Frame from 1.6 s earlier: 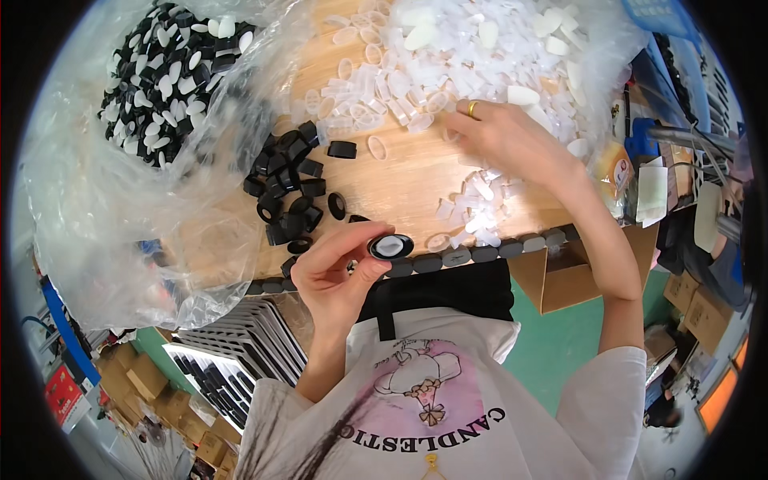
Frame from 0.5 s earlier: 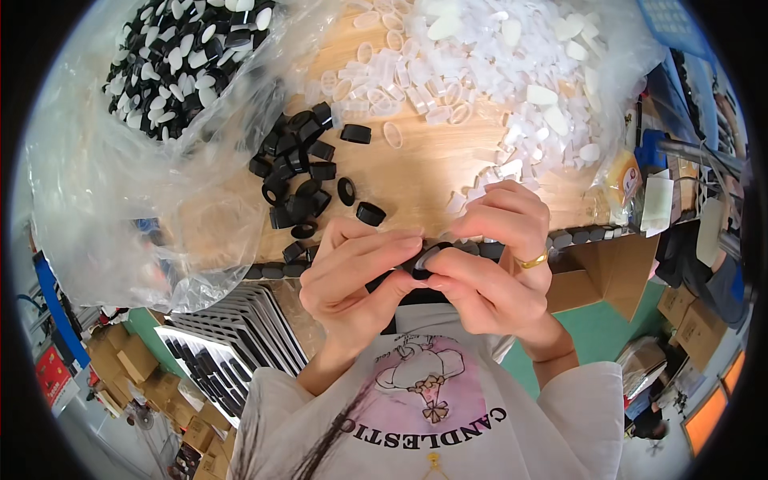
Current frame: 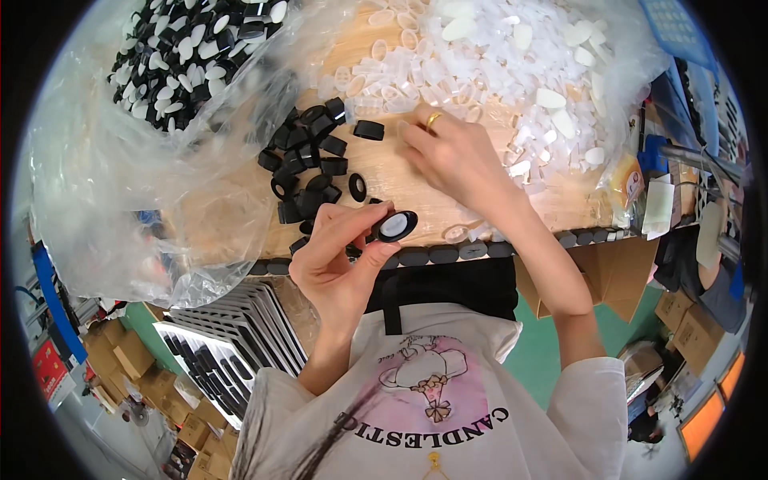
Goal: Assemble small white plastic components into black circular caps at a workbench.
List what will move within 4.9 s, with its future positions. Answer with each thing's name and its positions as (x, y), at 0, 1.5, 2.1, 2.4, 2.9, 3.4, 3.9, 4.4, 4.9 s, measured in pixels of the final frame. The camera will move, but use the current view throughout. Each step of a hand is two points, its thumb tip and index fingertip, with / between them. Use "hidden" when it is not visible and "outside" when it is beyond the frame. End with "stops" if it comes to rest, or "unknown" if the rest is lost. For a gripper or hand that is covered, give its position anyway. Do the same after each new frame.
black oval cap with white tip: (396, 226) (426, 249) hidden hidden hidden hidden hidden hidden hidden
black oval cap: (376, 204) (376, 204) (376, 204) (376, 204) (383, 200) (393, 207) (396, 221) (397, 224) (396, 228)
white oval tip: (550, 98) (550, 98) (550, 98) (535, 123) (507, 160) (440, 222) (427, 226) (418, 235) (412, 243)
left hand: (400, 246)/(378, 206) (397, 263)/(424, 266) (213, 85)/(195, 46) (341, 176)/(344, 150) (386, 217)/(384, 199) (354, 197)/(389, 179) (360, 219)/(389, 200) (361, 225)/(390, 204) (365, 227)/(387, 209)
right hand: (419, 148)/(402, 130) (432, 280)/(448, 268) (547, 110)/(541, 80) (533, 134)/(538, 108) (501, 169)/(515, 153) (448, 232)/(471, 222) (427, 234)/(449, 234) (414, 243)/(436, 245) (415, 249)/(429, 252)

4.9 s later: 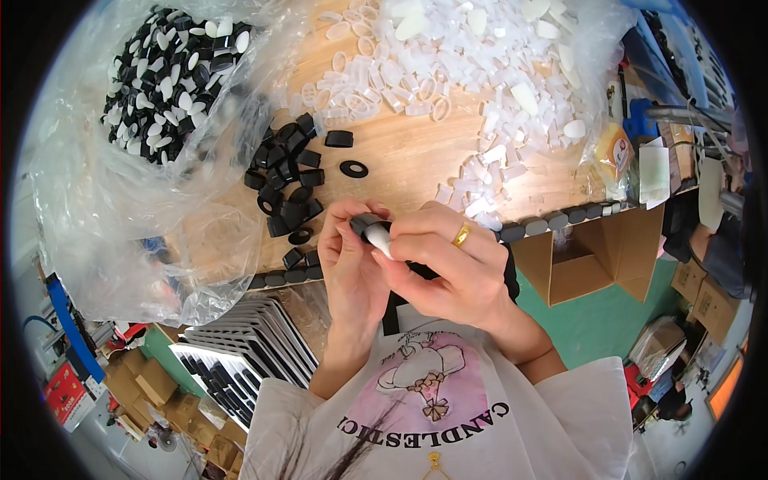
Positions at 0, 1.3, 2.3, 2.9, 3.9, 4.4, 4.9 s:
black oval cap: (368, 227) (416, 252) (409, 231) (435, 240) (442, 262) (420, 244) (425, 236)
white oval tip: (379, 239) (415, 253) (407, 233) (433, 242) (423, 245) (418, 247) (420, 234)
translucent oval ring: (440, 108) (440, 108) (440, 108) (440, 108) (440, 108) (440, 115) (426, 242)
small translucent plastic insert: hidden hidden hidden (485, 235) (441, 244) (418, 248) hidden
left hand: (340, 229)/(361, 210) (385, 234)/(382, 233) (410, 241)/(399, 214) (428, 251)/(419, 221) (420, 276)/(431, 244) (419, 255)/(405, 223) (412, 250)/(410, 217)
right hand: (388, 244)/(398, 245) (414, 269)/(479, 231) (521, 182)/(511, 170) (495, 234)/(502, 223) (448, 277)/(451, 259) (461, 129)/(454, 119) (441, 250)/(435, 244)

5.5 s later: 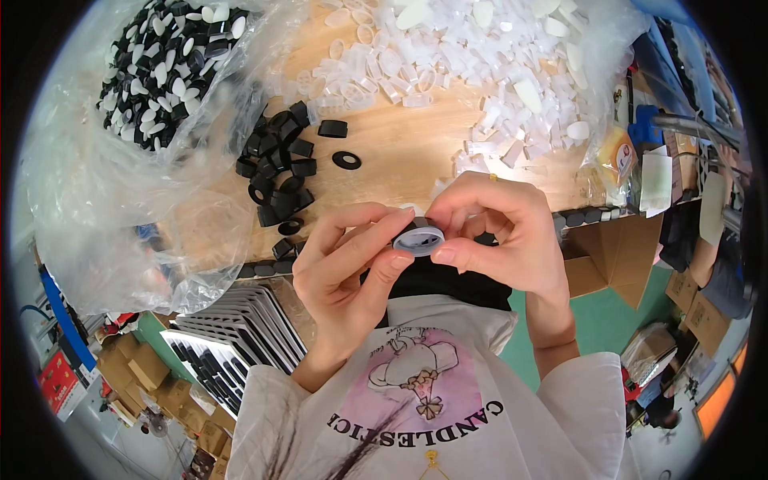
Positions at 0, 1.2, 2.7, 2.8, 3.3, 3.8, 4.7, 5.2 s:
black oval cap: (418, 235) (414, 277) hidden hidden hidden hidden hidden hidden
black oval cap: (347, 160) (347, 160) (347, 160) (347, 160) (347, 160) (394, 203) (414, 203) (422, 226)
white oval tip: (414, 216) (418, 240) hidden hidden hidden hidden hidden hidden
white oval tip: (528, 95) (528, 95) (470, 220) (458, 216) (447, 210) (411, 216) (438, 190) (426, 226)
left hand: (409, 251)/(400, 212) (396, 276)/(400, 277) (440, 216)/(454, 197) (429, 222)/(444, 198) (402, 200)/(402, 172) (387, 217)/(390, 182) (404, 217)/(391, 207) (403, 232)/(393, 222)
right hand: (435, 256)/(433, 215) (438, 282)/(454, 250) (450, 237)/(476, 136) (450, 226)/(467, 175) (457, 226)/(461, 206) (430, 216)/(435, 208) (426, 217)/(457, 166) (424, 248)/(500, 184)

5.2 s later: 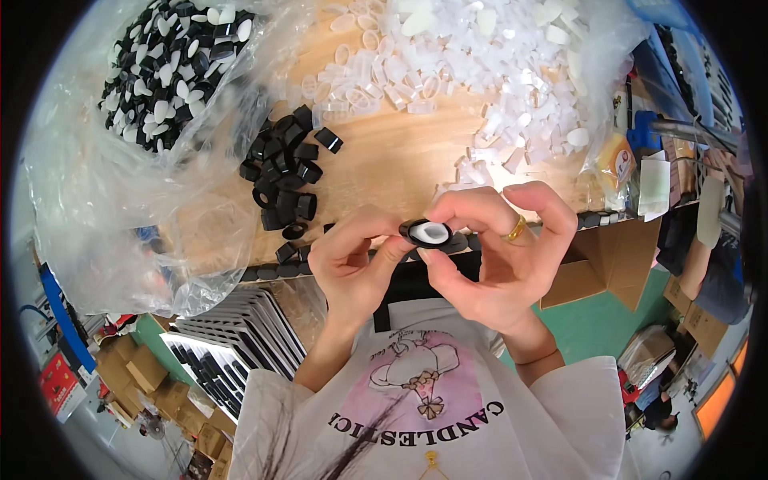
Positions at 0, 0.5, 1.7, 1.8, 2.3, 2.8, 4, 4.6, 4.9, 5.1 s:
black oval cap: (427, 233) (438, 240) (420, 213) (382, 207) (378, 231) (423, 264) (412, 258) (409, 268) (400, 253) (398, 253)
white oval tip: (430, 233) (439, 240) (422, 213) (384, 207) (379, 232) (423, 263) (412, 257) (409, 268) (400, 255) (398, 255)
small translucent plastic insert: hidden hidden hidden hidden hidden (447, 263) (413, 256) (408, 267) (399, 252) (398, 252)
left hand: (407, 239)/(398, 228) (416, 243)/(410, 232) (406, 222)/(399, 190) (382, 219)/(374, 189) (389, 240)/(374, 212) (428, 268)/(417, 235) (410, 261)/(403, 232) (416, 270)/(401, 238) (409, 269)/(391, 232) (403, 266)/(388, 229)
right hand: (429, 255)/(505, 193) (436, 260)/(520, 216) (449, 237)/(454, 206) (482, 210)/(476, 197) (471, 222)/(453, 214) (458, 271)/(474, 268) (447, 254)/(451, 233) (562, 229)/(570, 219) (530, 189)/(536, 171) (439, 113)/(433, 98)

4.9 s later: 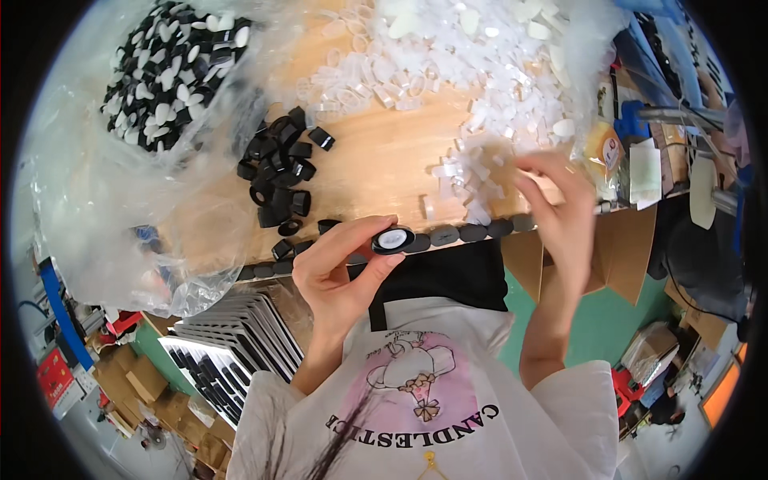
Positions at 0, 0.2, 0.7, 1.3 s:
black oval cap: (392, 240) (391, 240) (407, 218) (422, 247)
white oval tip: (392, 240) (391, 240) (406, 217) (412, 213)
translucent oval ring: (410, 104) (414, 103) (418, 222) (424, 261)
left hand: (402, 257)/(384, 220) (396, 254)/(381, 217) (396, 232)/(392, 200) (411, 259)/(416, 237)
right hand: (519, 179)/(524, 160) (428, 109)/(423, 95) (449, 226)/(438, 214) (423, 270)/(436, 230)

